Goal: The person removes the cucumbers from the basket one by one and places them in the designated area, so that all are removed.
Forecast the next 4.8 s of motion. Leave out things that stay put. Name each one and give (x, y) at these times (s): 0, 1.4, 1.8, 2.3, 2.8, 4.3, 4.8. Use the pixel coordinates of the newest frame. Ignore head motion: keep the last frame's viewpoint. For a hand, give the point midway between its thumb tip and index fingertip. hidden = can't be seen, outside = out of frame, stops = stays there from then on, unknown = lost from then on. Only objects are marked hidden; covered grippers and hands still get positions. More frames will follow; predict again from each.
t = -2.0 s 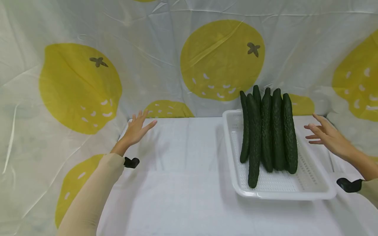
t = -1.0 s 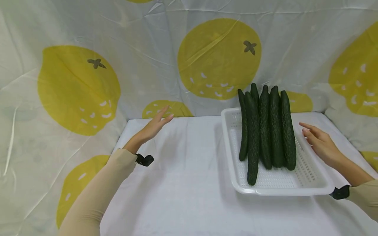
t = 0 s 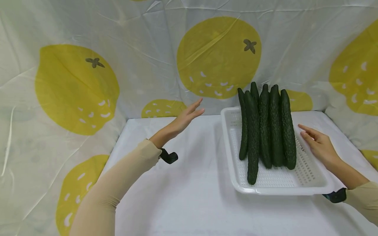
left hand: (199, 103) (246, 105) (250, 107) (255, 111) (256, 114) (258, 116) (261, 118)

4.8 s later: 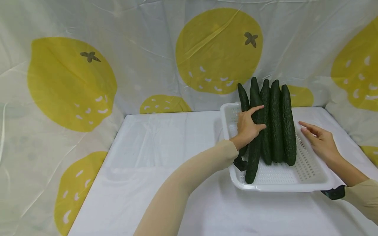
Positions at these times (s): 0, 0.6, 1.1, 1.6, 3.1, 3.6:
long dark green cucumber: (256, 135) (258, 134) (260, 132) (265, 127) (248, 119) (236, 121)
left hand: (262, 115) (265, 117) (267, 114) (268, 106) (243, 92) (231, 93)

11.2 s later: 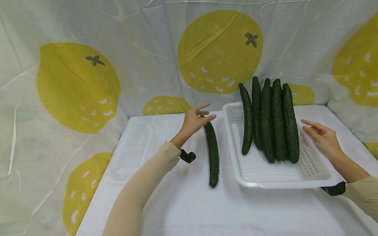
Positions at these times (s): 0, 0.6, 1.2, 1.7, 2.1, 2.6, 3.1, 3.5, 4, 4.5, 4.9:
left hand: (209, 109) (235, 98) (257, 104) (263, 107) (264, 108) (266, 109) (267, 112) stops

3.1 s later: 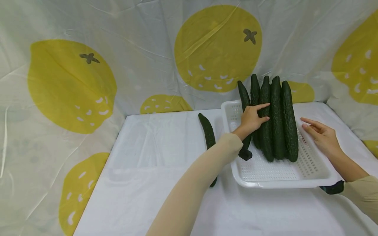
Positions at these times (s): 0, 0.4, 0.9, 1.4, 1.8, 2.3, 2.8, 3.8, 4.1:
long dark green cucumber: (266, 119) (266, 119) (266, 120) (265, 120) (266, 119) (266, 119) (267, 115) (258, 112) (253, 113)
left hand: (266, 110) (267, 111) (268, 111) (267, 111) (269, 111) (269, 111) (269, 105) (258, 97) (251, 98)

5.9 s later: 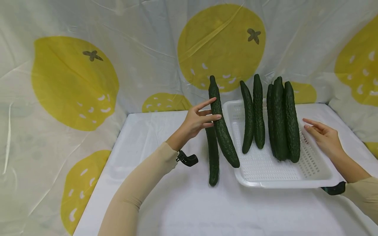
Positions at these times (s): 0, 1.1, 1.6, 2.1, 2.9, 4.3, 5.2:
long dark green cucumber: (220, 123) (205, 133) (201, 138) (196, 141) (195, 143) (196, 146) (197, 147)
left hand: (214, 107) (200, 117) (195, 123) (191, 127) (190, 130) (193, 134) (192, 130)

